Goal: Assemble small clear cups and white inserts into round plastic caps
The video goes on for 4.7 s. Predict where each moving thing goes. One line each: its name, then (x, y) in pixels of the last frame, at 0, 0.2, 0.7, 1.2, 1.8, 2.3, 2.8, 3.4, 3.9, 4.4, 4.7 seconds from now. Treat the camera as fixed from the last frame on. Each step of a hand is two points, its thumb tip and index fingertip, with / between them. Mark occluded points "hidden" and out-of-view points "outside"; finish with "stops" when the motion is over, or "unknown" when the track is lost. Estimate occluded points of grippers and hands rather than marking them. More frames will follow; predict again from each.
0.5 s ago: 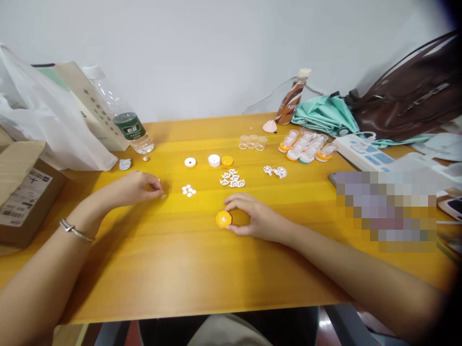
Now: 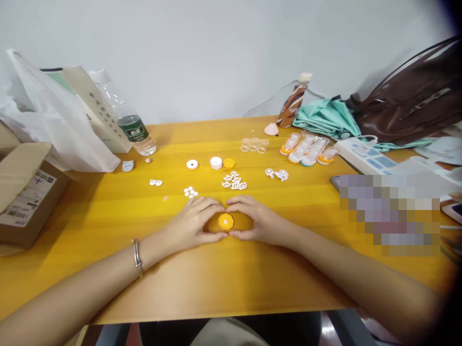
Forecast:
orange plastic disc: (226, 222) (226, 219) (208, 190) (192, 178) (179, 168) stops
small white disc with peg: hidden hidden (226, 221) (226, 221) (226, 221) (226, 221) hidden hidden hidden (152, 170) (155, 177)
small clear cup: hidden hidden hidden hidden hidden hidden hidden (311, 153) (310, 154) (239, 207) (231, 224)
round white plastic cap: hidden hidden hidden hidden hidden hidden hidden hidden (307, 160) (235, 212) (229, 227)
teal plastic disc: hidden hidden hidden hidden hidden hidden hidden hidden (305, 164) (233, 217) hidden
left hand: (224, 234)/(226, 212) (224, 230)/(226, 214) (205, 199)/(205, 185) unknown
right hand: (233, 233)/(225, 214) (235, 234)/(227, 213) (235, 233)/(226, 212) (236, 233)/(227, 213) (235, 233)/(227, 213) (235, 233)/(227, 213) (240, 221)/(230, 212) (306, 157)/(310, 147) (307, 156)/(309, 148) (242, 212)/(235, 201) (234, 234)/(223, 222)

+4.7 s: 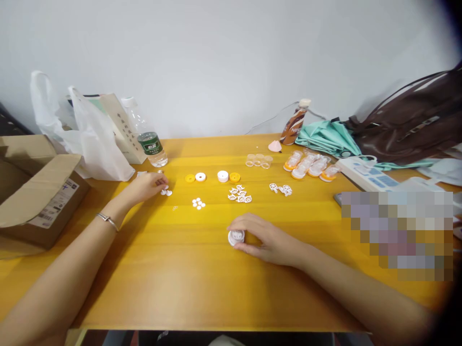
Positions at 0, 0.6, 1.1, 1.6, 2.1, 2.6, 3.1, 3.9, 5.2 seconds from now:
small clear cup: (238, 235) (236, 233) (237, 231) (234, 239) (232, 243) (233, 242) (233, 242) (234, 243) (259, 167)
left hand: (168, 186)/(167, 186) (188, 190)/(193, 186) (238, 243)/(230, 235) (230, 251)/(225, 240) (231, 254)/(229, 240) (233, 255)/(228, 241) stops
right hand: (240, 245)/(230, 233) (238, 245)/(232, 228) (233, 244)/(238, 230) (223, 246)/(231, 231) (229, 257)/(226, 240) (230, 247)/(229, 228) (228, 251)/(227, 231) (228, 247)/(229, 238) (259, 169)/(266, 170)

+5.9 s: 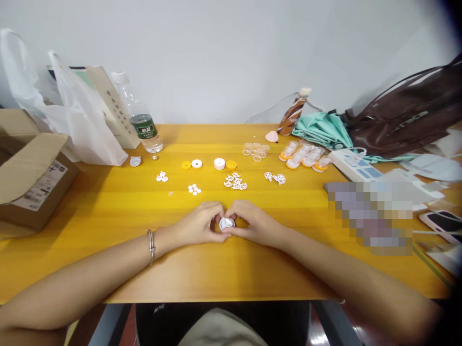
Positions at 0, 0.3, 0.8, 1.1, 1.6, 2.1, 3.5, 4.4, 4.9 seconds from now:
white patterned insert: (227, 223) (234, 217) (238, 199) (238, 201) (227, 206) (230, 212) (232, 210) (238, 186) (239, 184)
white patterned insert: hidden (234, 217) (238, 200) (237, 202) (227, 208) (229, 213) (229, 212) (224, 201) (225, 202)
white patterned insert: hidden (233, 218) (237, 200) (236, 202) (226, 208) (228, 213) (229, 212) (223, 201) (224, 202)
left hand: (228, 234)/(220, 225) (227, 234)/(220, 225) (232, 247)/(233, 227) (229, 229)/(230, 213) (227, 215)/(230, 205) (225, 217)/(231, 211) (229, 217)/(227, 213) (224, 207)/(225, 199) (227, 210)/(228, 200)
right hand: (226, 231)/(229, 223) (231, 221)/(228, 222) (237, 206)/(237, 203) (240, 205)/(237, 209) (232, 209)/(227, 209) (229, 211)/(220, 210) (231, 211)/(226, 213) (242, 186)/(238, 186) (238, 181)/(235, 179)

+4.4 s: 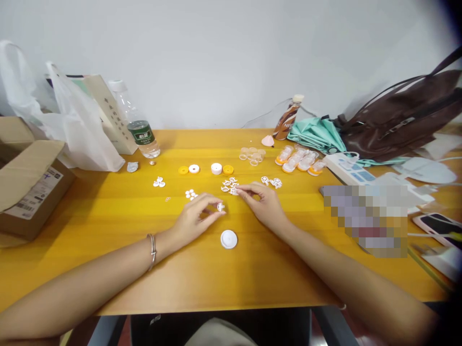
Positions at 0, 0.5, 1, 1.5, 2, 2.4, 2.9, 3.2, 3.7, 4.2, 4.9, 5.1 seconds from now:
white patterned insert: (221, 207) (222, 208) (221, 204) (223, 206) (225, 206) (225, 207) (224, 208) (225, 211) (229, 213) (247, 181) hidden hidden
white patterned insert: (219, 207) (220, 208) (219, 204) (222, 206) (224, 207) (224, 208) (224, 209) (224, 212) (224, 213) (225, 215) (221, 208) (225, 211)
left hand: (221, 213)/(221, 205) (223, 215)/(225, 206) (219, 209)/(223, 201) (221, 211)/(223, 202) (221, 211)/(230, 199) (222, 217)/(234, 205) (222, 208)/(222, 209) (222, 209)/(220, 212) stops
right hand: (238, 192)/(235, 191) (235, 186)/(231, 184) (227, 208)/(223, 207) (224, 214)/(226, 215) (228, 216)/(226, 218) (228, 210)/(231, 218) (226, 213)/(226, 216) (227, 211)/(230, 214) (227, 208)/(230, 210) (249, 178)/(251, 180) (226, 209)/(220, 198) (222, 218)/(219, 212)

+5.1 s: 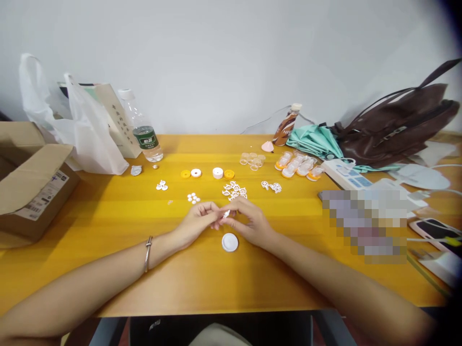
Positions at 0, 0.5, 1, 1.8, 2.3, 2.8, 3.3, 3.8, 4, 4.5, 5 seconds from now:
round white plastic cap: (230, 242) (230, 242) (230, 242) (233, 232) (231, 228) (233, 226) (237, 173) (229, 171) stops
white patterned insert: (227, 214) (277, 175) (276, 183) hidden hidden hidden hidden hidden hidden hidden hidden
left hand: (224, 212)/(220, 218) (228, 217)/(226, 222) (229, 219)/(226, 225) (234, 244)/(231, 228) (232, 241)/(230, 226) (231, 239)/(229, 223) (230, 239)/(233, 217) (230, 239)/(232, 215) (231, 238)/(232, 215) (226, 236)/(229, 219) (226, 232)/(226, 229)
right hand: (224, 221)/(220, 215) (272, 177)/(275, 172) (275, 183)/(275, 183) (237, 250)/(233, 227) (233, 242)/(236, 227) (235, 231)/(234, 224) (236, 176)/(236, 171) (228, 174)/(229, 171) (229, 170)/(232, 165) (234, 237)/(228, 218) (231, 236)/(228, 224)

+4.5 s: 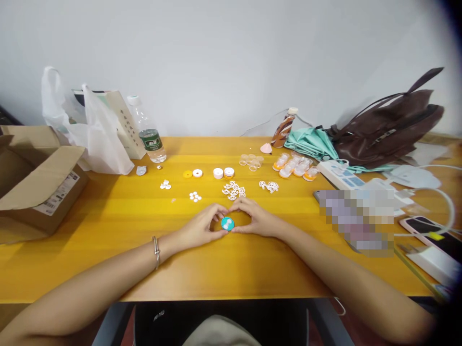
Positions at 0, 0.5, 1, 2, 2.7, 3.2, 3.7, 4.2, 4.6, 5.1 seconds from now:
tiny white gear: (224, 222) (225, 221) (212, 211) (191, 196) hidden hidden hidden hidden hidden hidden
tiny white gear: (230, 227) hidden hidden (231, 223) (229, 224) (228, 229) hidden hidden hidden (191, 196)
left hand: (226, 231)/(229, 215) (226, 227)/(226, 224) (228, 225)/(225, 227) (188, 200)/(187, 202) (222, 228)/(225, 225) (226, 233)/(227, 228) (228, 228)/(224, 227) (227, 227)/(224, 226) (226, 225)/(224, 227) (187, 196)/(187, 197)
right hand: (234, 232)/(228, 214) (231, 231)/(228, 220) (231, 230)/(231, 221) (231, 227)/(231, 219) (228, 232)/(227, 220) (226, 239)/(227, 226) (225, 236)/(229, 226) (225, 235)/(226, 226) (223, 236)/(225, 228) (227, 232)/(224, 223)

